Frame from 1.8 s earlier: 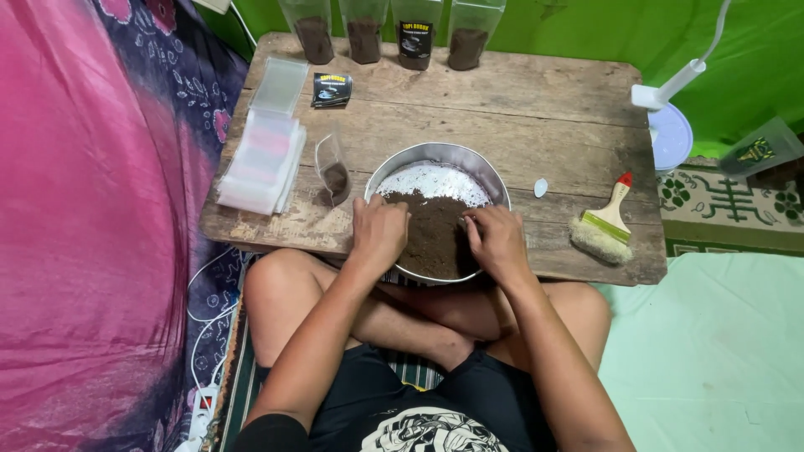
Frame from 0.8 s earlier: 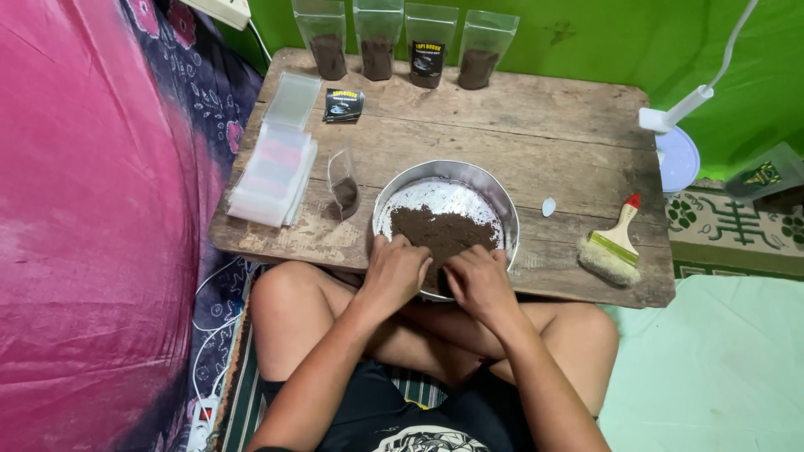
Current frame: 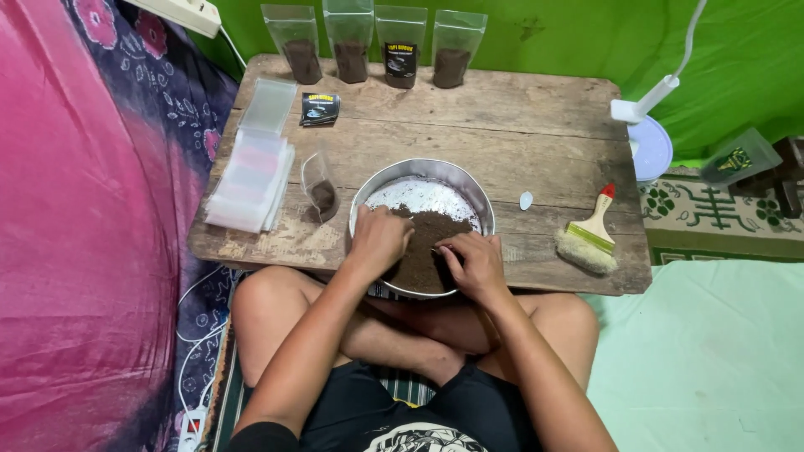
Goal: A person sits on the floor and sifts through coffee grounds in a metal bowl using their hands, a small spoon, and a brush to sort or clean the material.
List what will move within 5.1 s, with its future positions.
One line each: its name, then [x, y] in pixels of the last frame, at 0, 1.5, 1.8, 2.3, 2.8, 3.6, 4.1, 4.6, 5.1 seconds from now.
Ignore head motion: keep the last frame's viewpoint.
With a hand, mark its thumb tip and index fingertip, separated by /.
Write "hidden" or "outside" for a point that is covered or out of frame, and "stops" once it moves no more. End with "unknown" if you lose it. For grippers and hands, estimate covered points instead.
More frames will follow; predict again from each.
small white plastic spoon: [437, 250] hidden [414, 244] hidden hidden hidden [446, 251] stops
left hand: [413, 230]/[410, 234] [398, 234]/[401, 233] [395, 234]/[400, 231] [396, 233]/[398, 232] [395, 234]/[398, 234] [396, 234]/[399, 233] [396, 237]/[397, 236] [393, 251]/[387, 251] [400, 270]/[391, 269]
right hand: [440, 249]/[437, 248] [431, 268]/[431, 266] [420, 259]/[417, 256] [455, 254]/[454, 252] [417, 283]/[420, 282] [457, 229]/[451, 226] [452, 251]/[448, 249] [445, 249]/[443, 249] [444, 249]/[443, 249]

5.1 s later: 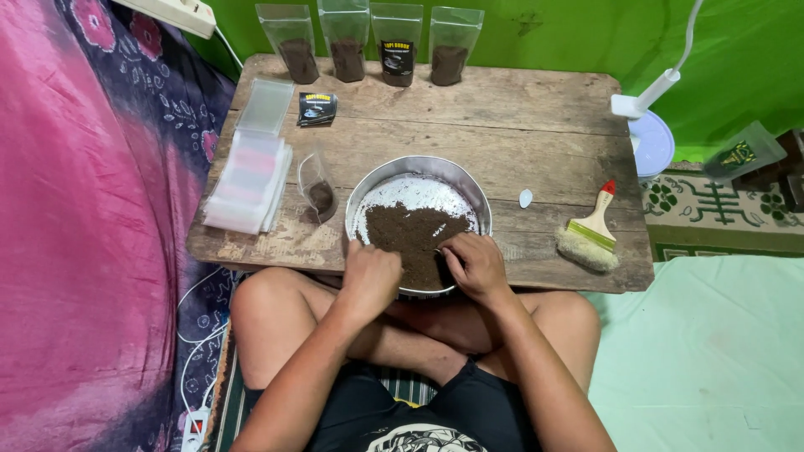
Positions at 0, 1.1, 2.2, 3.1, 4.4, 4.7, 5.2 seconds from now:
small white plastic spoon: [440, 251] [423, 278] hidden [416, 275] [430, 260] stops
left hand: [399, 271]/[390, 270] [395, 237]/[396, 234] [392, 234]/[395, 231] [392, 232]/[394, 231] [387, 231]/[385, 234] [406, 253]/[399, 256] [396, 234]/[390, 238]
right hand: [443, 249]/[442, 249] [425, 277]/[430, 279] [427, 266]/[438, 273] [412, 270]/[425, 275] [433, 247]/[441, 257] stops

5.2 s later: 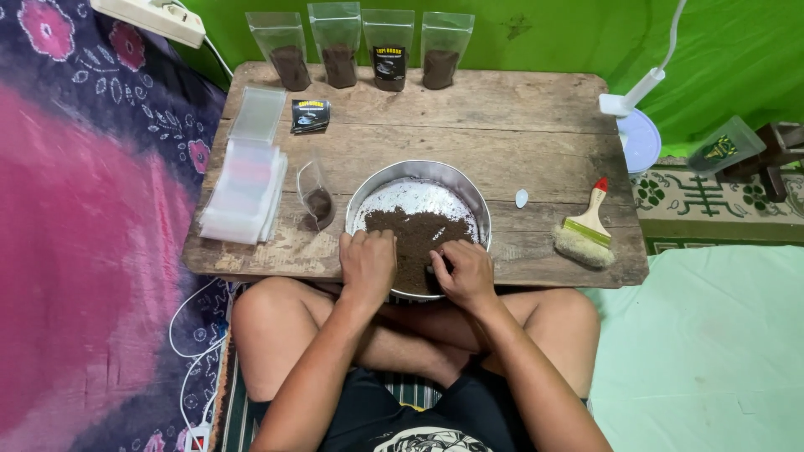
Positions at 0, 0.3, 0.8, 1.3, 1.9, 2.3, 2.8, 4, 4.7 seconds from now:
small white plastic spoon: [430, 266] [428, 267] [428, 267] [439, 237] [435, 245] [433, 249] [429, 255] hidden hidden
left hand: [395, 240]/[389, 244] [402, 240]/[401, 241] [413, 256]/[408, 260] [398, 241]/[398, 241] [395, 242]/[397, 242] [395, 242]/[397, 243] [398, 243]/[396, 246] [398, 252]/[391, 257] [393, 239]/[396, 239]
right hand: [432, 253]/[442, 260] [432, 253]/[441, 260] [430, 253]/[440, 260] [449, 234]/[447, 233] [429, 267]/[435, 271] [433, 265]/[436, 264] [428, 260]/[433, 260] [428, 255]/[433, 257] [419, 255]/[417, 258]

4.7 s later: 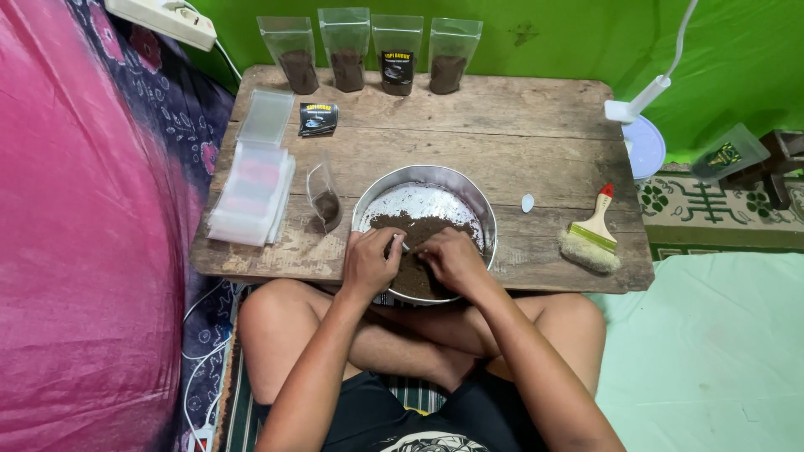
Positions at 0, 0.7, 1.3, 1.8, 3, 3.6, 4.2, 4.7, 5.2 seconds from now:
left hand: [400, 236]/[404, 236] [401, 236]/[402, 236] [402, 236]/[403, 236] [401, 235]/[403, 235] [401, 255]/[389, 257] [421, 260]/[411, 262] [402, 236]/[396, 244] [387, 229]/[386, 229] [387, 231]/[386, 232]
right hand: [426, 253]/[424, 255] [430, 269]/[438, 272] [446, 268]/[455, 270] [453, 269]/[458, 270] [449, 255]/[447, 254] [449, 250]/[448, 250] [457, 253]/[449, 249] [448, 254]/[445, 252] [439, 262]/[436, 259]

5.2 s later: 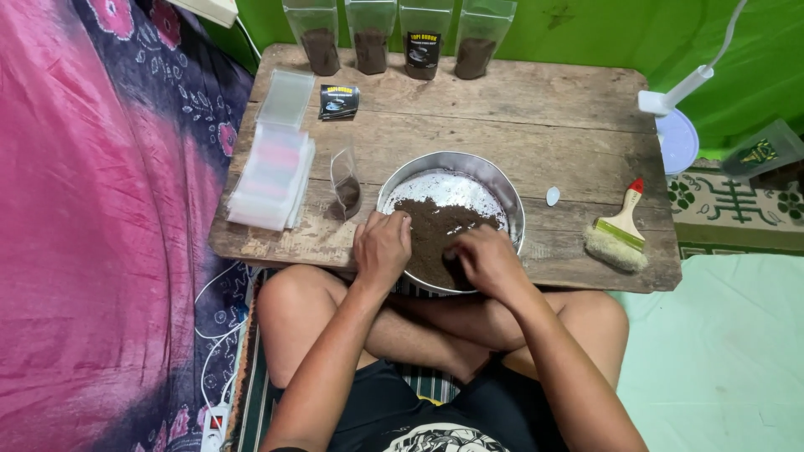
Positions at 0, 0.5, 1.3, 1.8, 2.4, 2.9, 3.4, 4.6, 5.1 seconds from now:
small white plastic spoon: [464, 243] [463, 242] [464, 243] hidden hidden hidden hidden [448, 264] [464, 247]
left hand: [407, 220]/[405, 222] [408, 221]/[405, 223] [410, 223]/[405, 226] [422, 236]/[417, 242] [433, 256]/[425, 258] [428, 240]/[419, 241] [435, 256]/[428, 256] [425, 242]/[421, 240] [435, 244]/[429, 250]
right hand: [459, 255]/[456, 252] [469, 244]/[466, 241] [468, 246]/[467, 241] [464, 245]/[465, 242] [465, 242]/[465, 242] [463, 270]/[469, 274] [451, 269]/[457, 273] [455, 258]/[458, 261] [469, 242]/[470, 244]

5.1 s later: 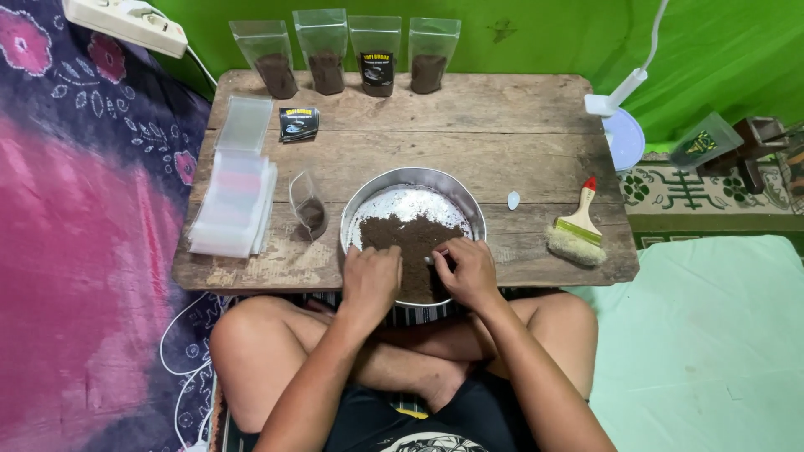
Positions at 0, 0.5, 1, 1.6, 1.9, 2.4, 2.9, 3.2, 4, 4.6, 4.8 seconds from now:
small white plastic spoon: hidden hidden hidden [389, 241] [388, 244] [388, 246] [385, 244] [385, 243] [388, 248] [390, 261] [384, 265]
left hand: [400, 259]/[395, 265] [403, 238]/[403, 239] [419, 264]/[413, 269] [385, 239]/[387, 235] [380, 241]/[386, 237] [381, 244]/[387, 239] [381, 244]/[386, 240] [382, 244]/[386, 241] [383, 245]/[387, 242] [388, 256]/[388, 251] [379, 259]/[374, 258]
right hand: [433, 254]/[435, 255] [432, 254]/[435, 255] [433, 254]/[436, 255] [446, 250]/[441, 248] [427, 268]/[429, 270] [427, 284]/[427, 281] [439, 281]/[443, 282] [444, 276]/[445, 275] [426, 274]/[425, 271] [434, 265]/[429, 262] [429, 265]/[426, 265]

